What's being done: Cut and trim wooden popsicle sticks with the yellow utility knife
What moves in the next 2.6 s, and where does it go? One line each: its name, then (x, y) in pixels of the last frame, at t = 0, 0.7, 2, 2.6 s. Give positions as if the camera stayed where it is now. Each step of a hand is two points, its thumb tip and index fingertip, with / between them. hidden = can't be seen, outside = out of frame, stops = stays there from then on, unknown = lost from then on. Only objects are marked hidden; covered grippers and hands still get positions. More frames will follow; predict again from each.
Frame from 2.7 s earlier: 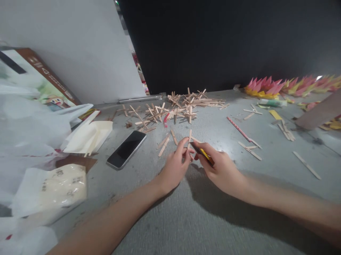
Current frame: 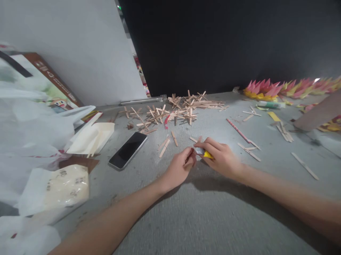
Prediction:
yellow and black utility knife: (207, 154) (210, 146) (206, 166) (205, 166)
wooden popsicle stick piece: (190, 154) (188, 141) stops
left hand: (196, 156)/(194, 162) (191, 150)/(192, 153) (192, 153)/(192, 147) (191, 149)/(191, 156)
right hand: (202, 153)/(196, 147) (203, 144)/(203, 147) (196, 155)/(201, 163) (195, 153)/(199, 162)

